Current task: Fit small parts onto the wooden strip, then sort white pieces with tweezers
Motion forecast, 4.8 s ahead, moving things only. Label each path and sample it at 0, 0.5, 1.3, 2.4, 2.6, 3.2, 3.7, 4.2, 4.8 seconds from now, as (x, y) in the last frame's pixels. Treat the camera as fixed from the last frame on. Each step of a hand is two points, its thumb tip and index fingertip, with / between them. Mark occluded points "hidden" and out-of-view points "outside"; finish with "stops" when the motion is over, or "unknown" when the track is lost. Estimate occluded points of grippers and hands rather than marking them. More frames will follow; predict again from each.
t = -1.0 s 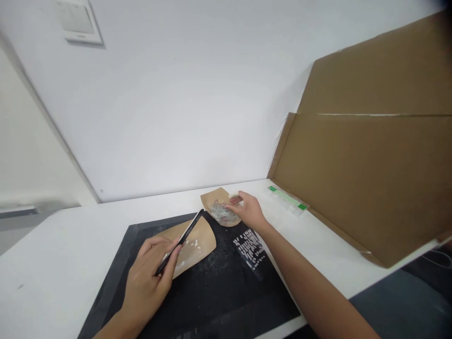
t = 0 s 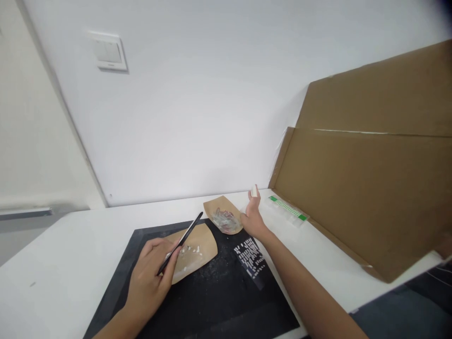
right hand: (237, 210)/(250, 188) (249, 207)/(246, 185) (239, 203)/(235, 202) (237, 208)/(233, 213) (235, 215)/(233, 213) (230, 232)/(227, 220) (233, 218)/(234, 217) (234, 209)/(237, 210) (232, 211)/(235, 211)

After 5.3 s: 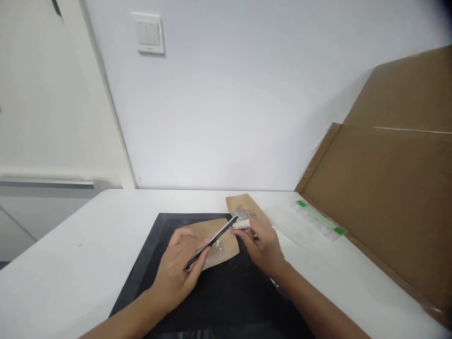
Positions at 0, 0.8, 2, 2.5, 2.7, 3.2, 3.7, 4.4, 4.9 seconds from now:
black nail file: (211, 242) (208, 241) (229, 224) (218, 241) (217, 244) (214, 248) stops
left hand: (204, 249)/(213, 239) (205, 248)/(214, 236) (230, 228)/(238, 225) (213, 257)/(218, 250) (212, 263)/(215, 252) (209, 265)/(213, 253) stops
right hand: (235, 227)/(235, 230) (229, 228)/(236, 236) (245, 217)/(247, 222) (228, 233)/(233, 244) (229, 226)/(233, 238) (224, 230)/(228, 241) (223, 231)/(228, 243) stops

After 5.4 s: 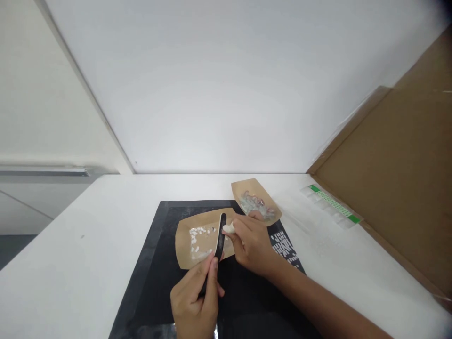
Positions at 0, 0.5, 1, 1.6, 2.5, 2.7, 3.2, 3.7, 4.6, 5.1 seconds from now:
black nail file: (218, 251) (220, 251) (220, 252) (225, 222) (177, 202) (179, 202) (186, 206) (192, 212) (201, 219) (214, 231)
left hand: (213, 269)/(215, 255) (215, 267)/(216, 256) (216, 269)/(216, 257) (207, 243)/(219, 231) (174, 212)/(174, 202) (175, 213)/(176, 203) (181, 216)/(183, 206) (186, 221)/(190, 212) (193, 228)/(199, 219) (208, 242)/(215, 229)
right hand: (229, 232)/(235, 244) (251, 209)/(252, 211) (264, 203)/(266, 204) (261, 199)/(257, 201) (265, 217)/(263, 214) (268, 213)/(264, 213) (268, 204)/(267, 205) (260, 212)/(263, 210) (260, 200)/(265, 203) (243, 235)/(244, 237)

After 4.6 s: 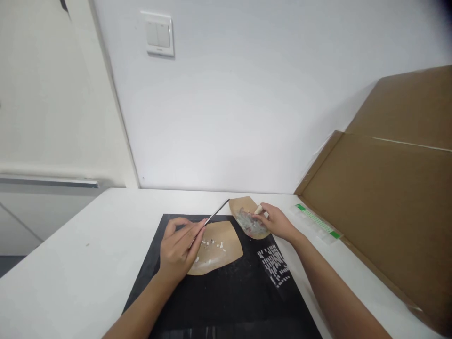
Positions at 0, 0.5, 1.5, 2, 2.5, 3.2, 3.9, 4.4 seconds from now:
black nail file: (208, 221) (218, 233) (225, 242) (224, 242) (225, 241) (222, 241) (188, 215) (139, 243)
left hand: (201, 230)/(208, 220) (213, 241)/(219, 230) (223, 247)/(226, 238) (222, 248)/(225, 240) (221, 249)/(224, 240) (222, 247)/(224, 242) (191, 224)/(188, 221) (146, 251)/(142, 252)
right hand: (254, 213)/(259, 216) (242, 236)/(242, 237) (240, 229)/(243, 235) (238, 232)/(239, 238) (238, 232)/(240, 239) (238, 229)/(241, 236) (312, 266)/(310, 254) (308, 272)/(306, 263)

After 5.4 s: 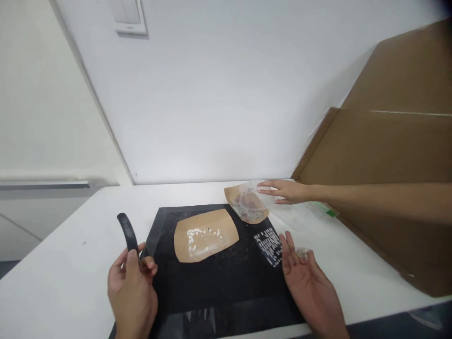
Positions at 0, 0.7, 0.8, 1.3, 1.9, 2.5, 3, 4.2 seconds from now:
black nail file: (131, 239) (144, 212) (144, 210) (146, 209) (148, 208) (153, 208) (152, 207) (197, 226)
left hand: (139, 248)/(132, 248) (145, 218)/(144, 219) (147, 218)/(147, 219) (147, 217)/(147, 217) (149, 217)/(149, 216) (154, 217)/(153, 217) (154, 217)/(152, 216) (193, 233)/(195, 236)
right hand: (302, 252)/(292, 235) (306, 248)/(294, 237) (305, 248)/(293, 237) (257, 269)/(255, 254) (257, 265)/(253, 262) (253, 270)/(258, 276) (251, 269)/(255, 274) (220, 219)/(224, 227)

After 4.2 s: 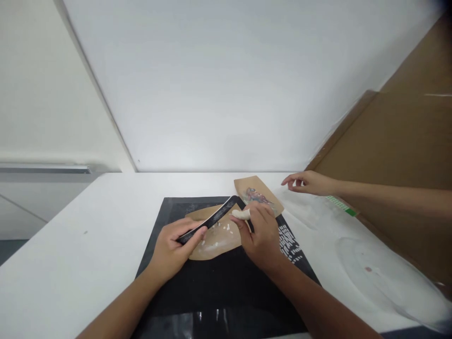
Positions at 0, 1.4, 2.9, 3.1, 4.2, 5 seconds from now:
right hand: (236, 216)/(241, 225) (231, 214)/(237, 224) (226, 217)/(231, 226) (222, 222)/(226, 230) (224, 217)/(231, 227) (247, 203)/(247, 209)

